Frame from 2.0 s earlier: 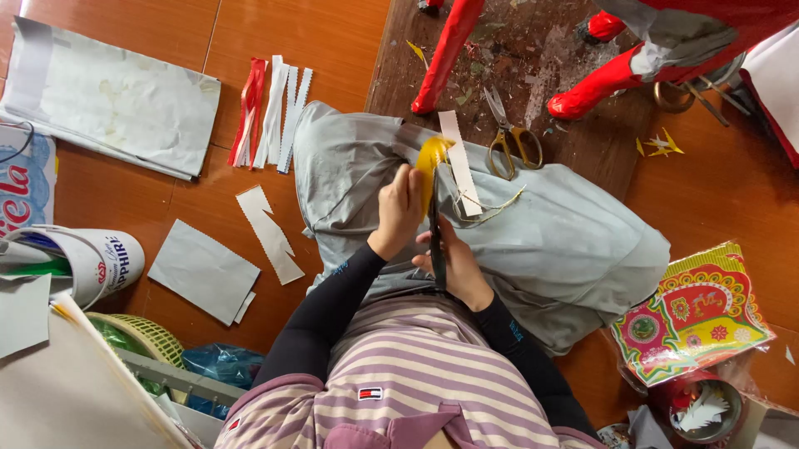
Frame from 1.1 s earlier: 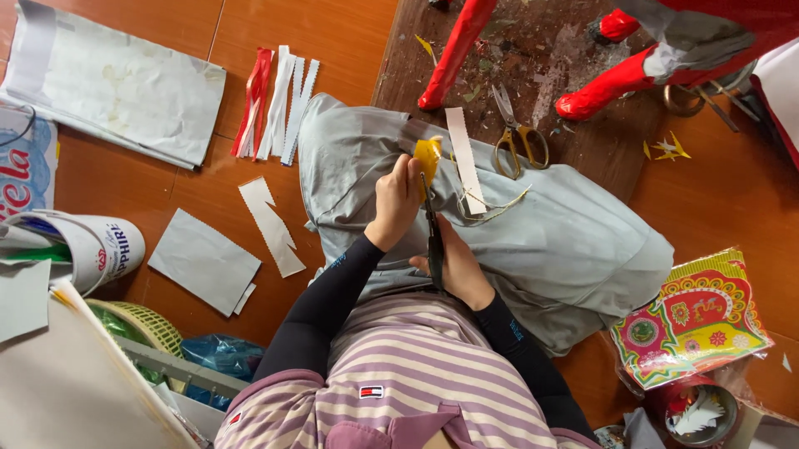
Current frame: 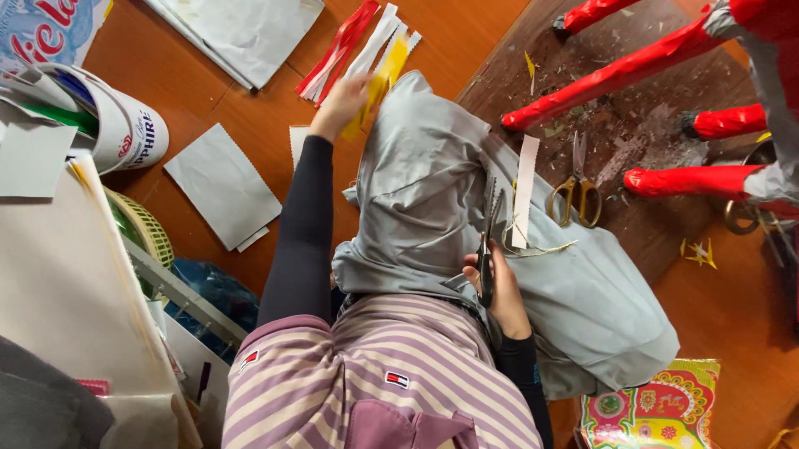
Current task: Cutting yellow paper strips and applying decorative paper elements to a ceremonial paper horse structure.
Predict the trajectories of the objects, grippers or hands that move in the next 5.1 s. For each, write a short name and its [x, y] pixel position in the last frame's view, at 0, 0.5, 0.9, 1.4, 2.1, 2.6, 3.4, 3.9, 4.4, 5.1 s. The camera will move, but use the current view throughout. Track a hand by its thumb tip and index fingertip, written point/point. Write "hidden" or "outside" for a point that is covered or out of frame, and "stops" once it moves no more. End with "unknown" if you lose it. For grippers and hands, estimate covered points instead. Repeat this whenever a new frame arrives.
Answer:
narrow yellow paper strip: [378, 85] [330, 85] [312, 145] [301, 139] [337, 132] stops
wide yellow paper strip with white back: [524, 192] [524, 192] [524, 192] [524, 192] [524, 192] [524, 214] [563, 207] [561, 212] [563, 215] [563, 219]
black-handled pinking shears: [487, 246] [488, 248] [486, 246] [484, 253] [552, 254] [623, 238] [652, 230] stops
left hand: [367, 93]/[377, 79] [329, 109]/[325, 84] [309, 164]/[304, 148] [300, 150]/[292, 134] [468, 123]/[476, 119] [530, 193]/[537, 173] [569, 205]/[576, 186] [570, 211]/[573, 187] stops
right hand: [464, 267]/[483, 236] [469, 267]/[487, 237] [465, 267]/[484, 237] [461, 272]/[480, 242] [537, 260]/[542, 237] [595, 260]/[622, 242] [551, 234]/[572, 213] [559, 229]/[570, 209] [565, 229]/[569, 208] [575, 230]/[571, 208]

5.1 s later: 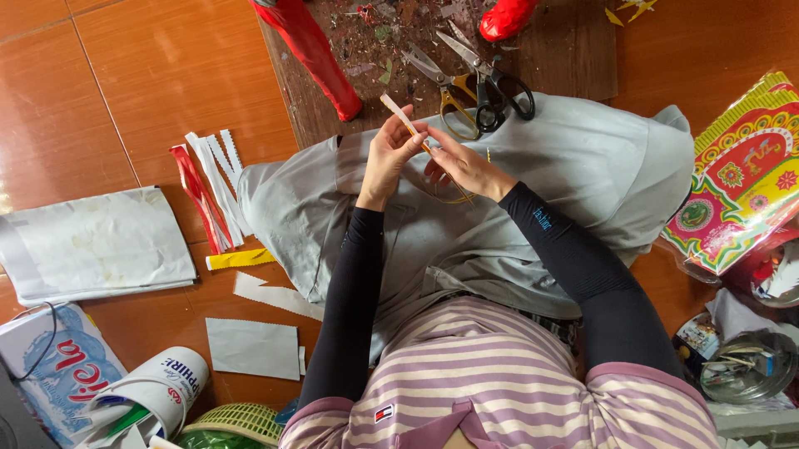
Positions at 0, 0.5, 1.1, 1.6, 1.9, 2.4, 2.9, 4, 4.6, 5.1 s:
wide yellow paper strip with white back: [424, 142] [431, 133] [421, 140] [424, 146] [424, 145] [423, 143] [424, 142] [383, 148] [392, 150] [402, 162]
thin curled paper trimmings: [459, 198] [459, 198] [459, 198] [459, 198] [459, 198] [459, 198] [459, 198] [441, 177] outside outside
left hand: [420, 135]/[410, 106] [414, 131]/[413, 107] [417, 135]/[411, 108] [417, 136]/[411, 107] [417, 136]/[412, 108] [417, 136]/[413, 108] [418, 136]/[414, 107] [385, 131]/[388, 121] [395, 131]/[398, 124] [411, 148]/[419, 146]
right hand: [433, 150]/[419, 128] [437, 139]/[423, 124] [427, 148]/[419, 120] [427, 149]/[420, 124] [429, 148]/[419, 125] [429, 147]/[420, 124] [431, 146]/[420, 124] [433, 185]/[448, 178] [652, 1]/[666, 2] [560, 60]/[553, 42]

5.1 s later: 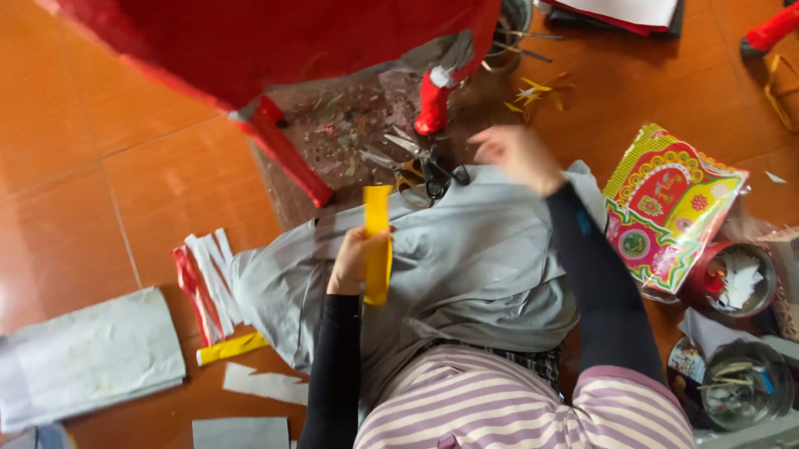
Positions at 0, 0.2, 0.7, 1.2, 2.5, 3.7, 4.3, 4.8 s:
wide yellow paper strip with white back: [377, 244] [382, 274] [347, 312] [361, 275] [354, 270] [375, 302] [377, 290] [381, 289]
left hand: [382, 232]/[390, 230] [397, 264]/[404, 247] [364, 305]/[372, 273] [334, 262]/[362, 261] [290, 311]/[298, 301] [376, 282]/[395, 295] [371, 266]/[393, 270] [377, 264]/[397, 277]
right hand: [483, 154]/[475, 143] [421, 242]/[397, 225] [388, 276]/[364, 269] [392, 218]/[393, 216] [421, 222]/[413, 225] [396, 230]/[383, 222] [365, 249]/[372, 252] [386, 214]/[384, 217]

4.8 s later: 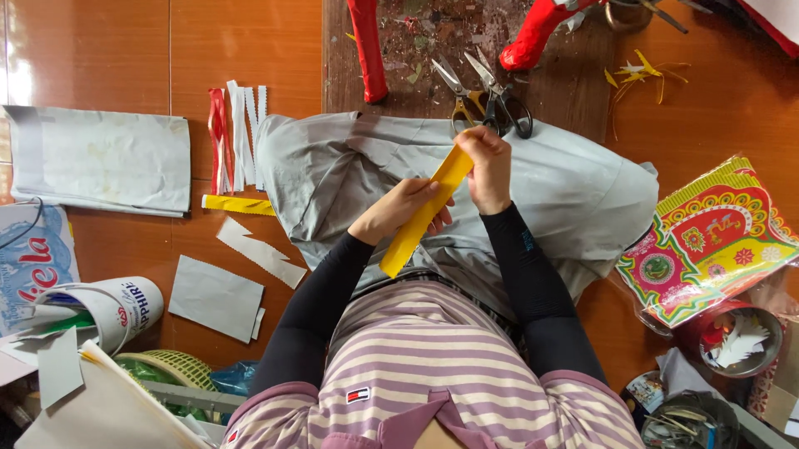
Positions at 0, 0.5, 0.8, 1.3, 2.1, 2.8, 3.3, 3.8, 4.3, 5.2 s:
wide yellow paper strip with white back: [428, 210] [458, 161] [466, 146] [486, 133] [411, 147] [300, 86] [299, 91] [334, 104] [333, 121] [358, 155]
black-handled pinking shears: [498, 94] [498, 94] [498, 94] [498, 94] [509, 100] [352, 250] [358, 246] [346, 240] [363, 238] [367, 229]
left hand: [436, 182]/[448, 204] [436, 174]/[452, 190] [436, 167]/[453, 183] [430, 187]/[442, 202] [402, 175]/[414, 186] [317, 140]/[324, 152] [316, 143]/[324, 153] [343, 153]/[335, 140] [335, 142]/[334, 140] [342, 138]/[348, 148]
right hand: [465, 136]/[461, 138] [470, 128]/[468, 135] [445, 148]/[445, 155] [466, 133]/[466, 137] [518, 130]/[518, 97] [387, 273]/[379, 220] [380, 260]/[381, 221] [367, 253]/[375, 203] [377, 245]/[383, 201] [380, 241]/[387, 200]

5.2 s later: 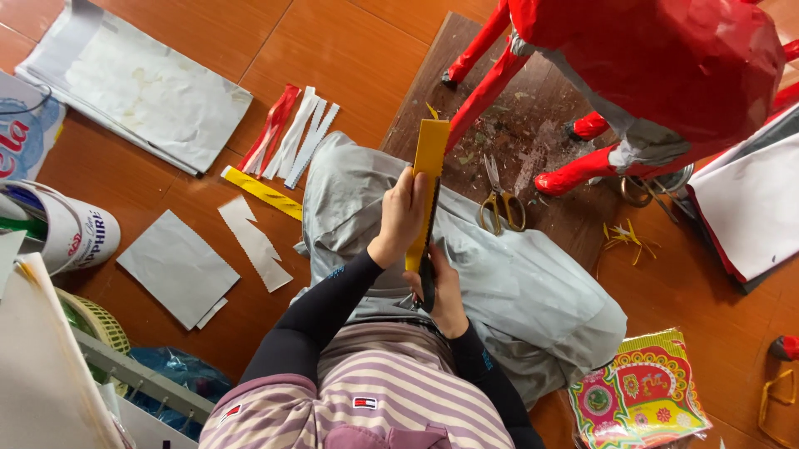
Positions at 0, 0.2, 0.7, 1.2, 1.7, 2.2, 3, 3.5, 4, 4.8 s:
wide yellow paper strip with white back: [426, 193] [414, 199] [431, 219] [436, 235] [437, 245] [426, 237] [429, 243] [419, 244] [417, 242] [459, 247]
black-handled pinking shears: [427, 256] [422, 258] [435, 252] [446, 248] [450, 250] [499, 225] [537, 189] [543, 190] [582, 225] [679, 331]
gold-handled scissors: [498, 196] [498, 196] [498, 196] [498, 196] [498, 196] [498, 196] [498, 196] [504, 188] [532, 218] [660, 325]
left hand: [422, 174]/[419, 184] [411, 145]/[409, 155] [435, 176]/[427, 187] [446, 192]/[439, 201] [452, 199]/[470, 206] [431, 192]/[444, 205] [447, 205]/[453, 212] [440, 207]/[446, 212] [439, 205]/[444, 211] [478, 210]/[485, 216]
right hand: [404, 273]/[419, 241] [402, 277]/[417, 245] [409, 270]/[426, 235] [423, 264]/[438, 228] [423, 262]/[439, 236] [487, 231]/[487, 226] [527, 209]/[532, 178] [530, 203]/[533, 179] [560, 246]/[563, 232] [659, 330]/[667, 329]

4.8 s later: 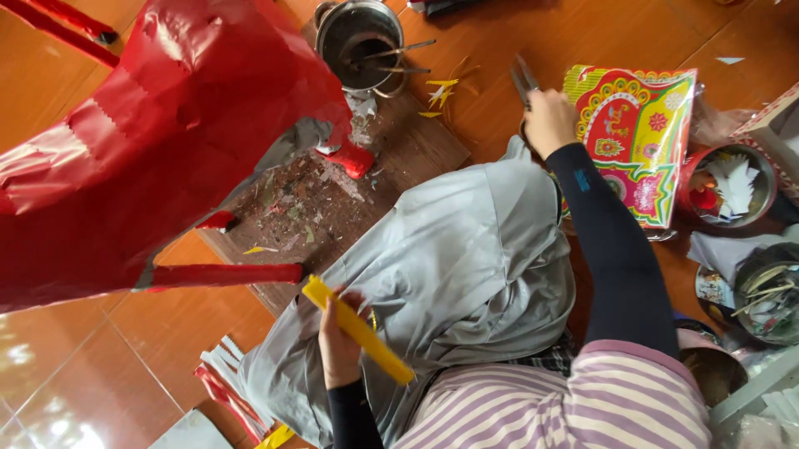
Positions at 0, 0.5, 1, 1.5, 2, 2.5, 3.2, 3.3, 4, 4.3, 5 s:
wide yellow paper strip with white back: [358, 329] [396, 313] [355, 336] [346, 334] [317, 337] [280, 339] [279, 346] [278, 344] [250, 328] stops
black-handled pinking shears: [533, 102] [523, 111] [523, 111] [518, 105] [524, 91] [319, 340] [316, 338] [314, 340] [312, 349] [319, 341] [315, 350]
gold-handled scissors: [527, 106] [496, 116] stops
long yellow zigzag paper offcuts: [373, 319] [396, 282] [450, 91] [411, 106] stops
left hand: [328, 301]/[340, 287] [377, 285]/[399, 275] [306, 306]/[344, 278] [308, 306]/[329, 294] [286, 317]/[292, 309] [257, 326]/[267, 324] [249, 338]/[257, 339] stops
right hand: [529, 113]/[531, 103] [387, 292]/[391, 292] [439, 84]/[444, 92] [519, 104]/[525, 101] [523, 115]/[535, 80] [327, 394]/[311, 337] [318, 374]/[307, 329] [316, 374]/[304, 325] [319, 387]/[296, 332] [324, 378]/[310, 331] [326, 391]/[295, 339]

